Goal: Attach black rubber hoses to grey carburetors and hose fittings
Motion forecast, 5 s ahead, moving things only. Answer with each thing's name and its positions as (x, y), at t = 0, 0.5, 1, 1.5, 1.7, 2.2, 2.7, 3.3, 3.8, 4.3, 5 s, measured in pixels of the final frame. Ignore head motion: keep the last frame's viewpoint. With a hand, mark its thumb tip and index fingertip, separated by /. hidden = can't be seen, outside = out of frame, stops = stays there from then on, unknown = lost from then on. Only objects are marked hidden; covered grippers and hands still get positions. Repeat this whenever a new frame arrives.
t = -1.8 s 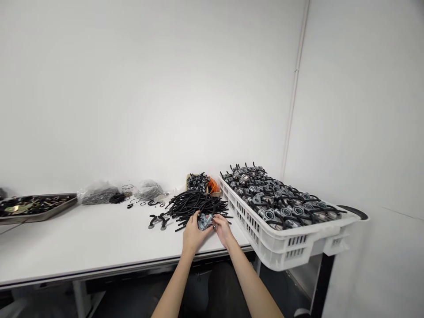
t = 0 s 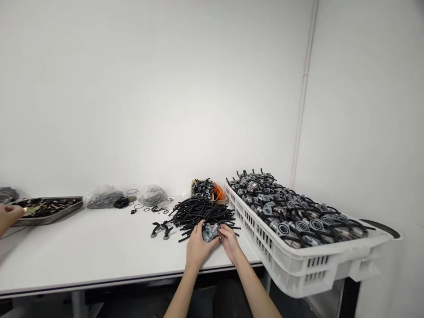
left hand: (215, 236)/(205, 220) (216, 236)/(205, 220) (217, 236)/(206, 220) (216, 236)/(205, 220) (216, 235)/(205, 220) (217, 236)/(207, 220) (217, 236)/(206, 220) (218, 238)/(207, 220) (218, 238)/(207, 219) (218, 238)/(208, 219) (207, 226)/(208, 220)

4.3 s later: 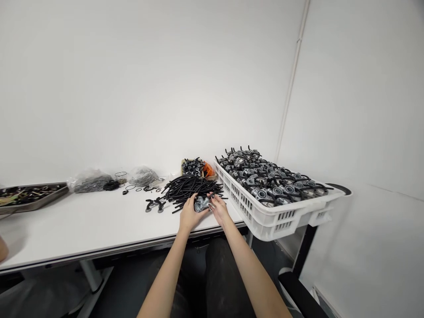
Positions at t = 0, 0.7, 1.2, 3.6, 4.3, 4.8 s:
grey metal carburetor: (201, 203) (202, 206) (203, 206) hidden (177, 205) (179, 204)
left hand: (207, 208)/(197, 193) (196, 199)/(197, 194) (198, 200)/(198, 194) unknown
right hand: (211, 197)/(211, 194) (210, 197)/(210, 195) (209, 198)/(211, 196) (211, 199)/(209, 195) (197, 182)/(198, 179) (211, 178)/(208, 173)

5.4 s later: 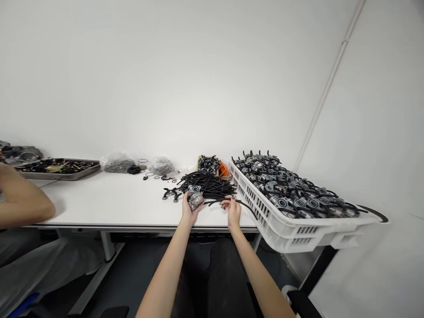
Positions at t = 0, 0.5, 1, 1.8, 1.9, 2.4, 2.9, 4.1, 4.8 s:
grey metal carburetor: (195, 198) (205, 199) (204, 198) (201, 196) (200, 197) (201, 196) (199, 196) hidden hidden
left hand: (188, 191)/(192, 191) (198, 191)/(198, 190) (197, 192)/(198, 190) (195, 191)/(195, 189) stops
right hand: (234, 196)/(226, 198) (234, 200)/(229, 201) (235, 201)/(230, 202) (236, 199)/(229, 203) (235, 198)/(228, 202) (231, 198)/(226, 199) (231, 198)/(228, 196) (229, 197)/(225, 198) (212, 203)/(211, 203)

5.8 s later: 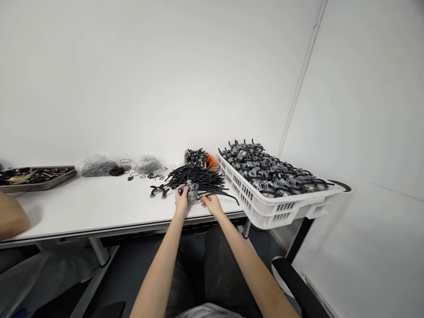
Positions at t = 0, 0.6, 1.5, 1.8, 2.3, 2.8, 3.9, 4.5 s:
long black rubber hose: (219, 193) (208, 194) (209, 194) (208, 194) (206, 195) (205, 197) (197, 202) (198, 198)
right hand: (199, 195)/(199, 192) (200, 199)/(205, 203) (204, 196)/(209, 193) (204, 196)/(206, 192) (202, 198)/(206, 193) (205, 204)/(206, 185) (205, 196)/(206, 188) (199, 202)/(200, 200)

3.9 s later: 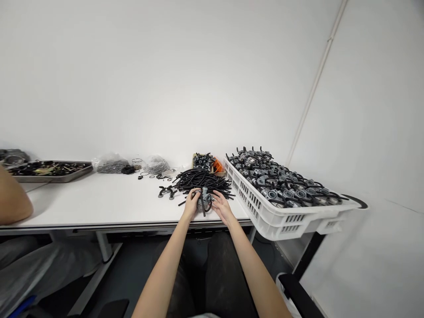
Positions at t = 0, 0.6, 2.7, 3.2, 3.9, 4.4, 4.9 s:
right hand: (212, 200)/(213, 192) (205, 206)/(206, 204) (205, 204)/(206, 192) (209, 200)/(209, 192) (205, 187)/(203, 182) (206, 188)/(205, 182) (200, 207)/(206, 190)

